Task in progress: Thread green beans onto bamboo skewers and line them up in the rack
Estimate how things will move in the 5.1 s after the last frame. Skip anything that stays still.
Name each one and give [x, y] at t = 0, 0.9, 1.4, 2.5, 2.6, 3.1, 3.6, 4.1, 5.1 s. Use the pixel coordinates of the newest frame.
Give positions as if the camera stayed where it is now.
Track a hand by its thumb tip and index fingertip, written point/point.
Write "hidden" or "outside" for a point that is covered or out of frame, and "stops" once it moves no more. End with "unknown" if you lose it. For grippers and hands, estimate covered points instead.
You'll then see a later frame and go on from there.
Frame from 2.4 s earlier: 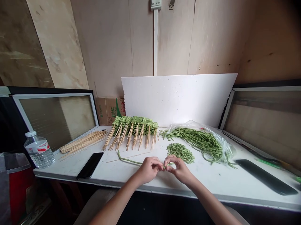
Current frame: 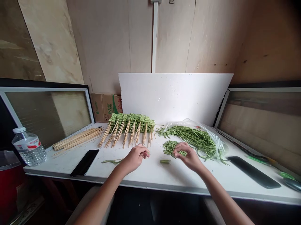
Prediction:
long green bean: [119, 162] [148, 158] [129, 164] [123, 162] [123, 162] [123, 166] [153, 161] [157, 160] [120, 158]
left hand: [144, 154]/[150, 158] [155, 159]/[157, 157] [155, 159]/[160, 160] [149, 153]/[154, 155] [148, 154]/[154, 153] [151, 158]/[154, 153] [158, 164]/[159, 158] [155, 160]/[160, 163] [141, 152]/[145, 156]
right hand: [171, 154]/[172, 155] [161, 157]/[160, 160] [159, 159]/[159, 159] [161, 167]/[163, 166] [163, 168]/[164, 165] [164, 163]/[166, 166] [160, 160]/[158, 160] [159, 161]/[160, 161] [169, 153]/[170, 154]

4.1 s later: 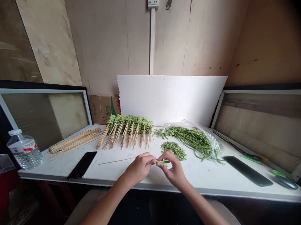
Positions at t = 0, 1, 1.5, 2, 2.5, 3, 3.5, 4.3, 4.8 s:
long green bean: [155, 161] [118, 159] [149, 157] [146, 158] [147, 159] [151, 159] [154, 163] [141, 157] [148, 157]
left hand: [153, 161]/[158, 164] [139, 153]/[143, 157] [145, 158]/[154, 156] [147, 158]/[151, 158] [148, 159]/[151, 159] [153, 162]/[154, 158] [151, 164]/[157, 169] [146, 154]/[149, 159] [150, 158]/[153, 157]
right hand: [157, 162]/[158, 162] [167, 154]/[167, 155] [166, 156]/[161, 156] [166, 176]/[167, 176] [164, 159]/[162, 161] [160, 159]/[156, 158] [159, 161]/[157, 165] [162, 158]/[163, 159] [160, 159]/[159, 160]

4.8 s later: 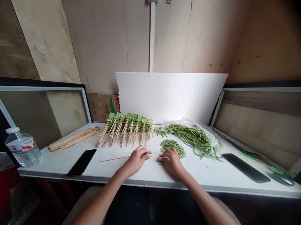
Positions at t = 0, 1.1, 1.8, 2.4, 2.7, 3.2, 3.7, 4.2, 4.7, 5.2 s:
long green bean: [148, 155] [155, 161] [137, 151] [146, 154] [149, 155] [154, 158] [155, 162] [152, 158] [150, 155] [148, 151]
left hand: [149, 156]/[152, 155] [151, 159]/[154, 165] [145, 150]/[146, 149] [146, 145]/[145, 146] [146, 145]/[146, 147] [154, 159]/[157, 162] [154, 162]/[156, 169] [151, 163]/[153, 168] [147, 148]/[150, 148] [145, 145]/[144, 143]
right hand: [160, 156]/[159, 158] [157, 158]/[156, 162] [161, 159]/[161, 159] [156, 162]/[156, 153] [156, 159]/[155, 157] [157, 158]/[157, 158] [159, 162]/[156, 164] [161, 156]/[161, 160] [182, 147]/[179, 147] [183, 150]/[183, 151]

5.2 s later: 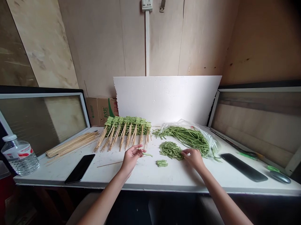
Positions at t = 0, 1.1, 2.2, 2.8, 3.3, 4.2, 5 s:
long green bean: [146, 154] [152, 163] hidden hidden hidden hidden hidden
bamboo skewer: [118, 162] [118, 162] [118, 162] [126, 160] [133, 157] [150, 147] [150, 147]
short green bean piece: hidden hidden [176, 155] [176, 153] [174, 144] [177, 143] [176, 142]
left hand: [144, 149]/[143, 146] [152, 163]/[155, 166] [148, 168]/[150, 170] [114, 162]/[117, 162] unknown
right hand: [182, 151]/[182, 153] [153, 164]/[154, 165] [167, 153]/[168, 154] [171, 150]/[167, 151] [174, 144]/[170, 145] [178, 142]/[175, 141] [177, 143]/[173, 143]

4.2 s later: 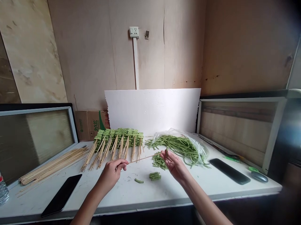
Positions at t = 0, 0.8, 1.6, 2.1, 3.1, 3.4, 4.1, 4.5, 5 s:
short green bean piece: [166, 153] [165, 152] [162, 154] [165, 151] [143, 155] [142, 157] [145, 158] stops
curved green bean piece: [139, 181] [139, 181] [139, 181] [139, 181] [139, 181] [138, 180] [168, 151] stops
left hand: [124, 162]/[128, 165] [125, 163]/[129, 165] [124, 164]/[129, 166] [128, 163]/[130, 167] [129, 163]/[130, 167] [126, 163]/[128, 168] [128, 163]/[129, 169] stops
right hand: [167, 152]/[165, 150] [166, 153]/[163, 153] [164, 154]/[161, 154] [165, 152]/[163, 153] [145, 173]/[144, 171] [140, 181]/[139, 183] [171, 149]/[168, 149] [168, 150]/[165, 149] [168, 150]/[166, 148]

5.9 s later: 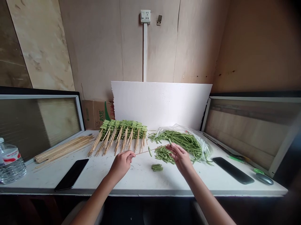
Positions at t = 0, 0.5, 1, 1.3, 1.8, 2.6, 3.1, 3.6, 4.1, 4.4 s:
curved green bean piece: [171, 143] [171, 144] [162, 151] [157, 150] [149, 146] [151, 150] [152, 152] [151, 154] [150, 153] [153, 156]
short green bean piece: hidden hidden hidden hidden [158, 168] [172, 145] [170, 146] [170, 147] [166, 148] [155, 156]
left hand: [132, 155]/[135, 158] [132, 155]/[135, 159] [139, 159]/[141, 163] [137, 157]/[140, 161] [132, 154]/[134, 157] [133, 155]/[135, 159] [133, 156]/[136, 160] stops
right hand: [173, 145]/[171, 144] [171, 145]/[170, 144] [162, 151]/[161, 152] [160, 152]/[158, 149] [159, 169]/[157, 168] [172, 145]/[170, 145] [172, 145]/[169, 145] [171, 146]/[169, 147] [168, 148]/[167, 148] [158, 155]/[158, 157]

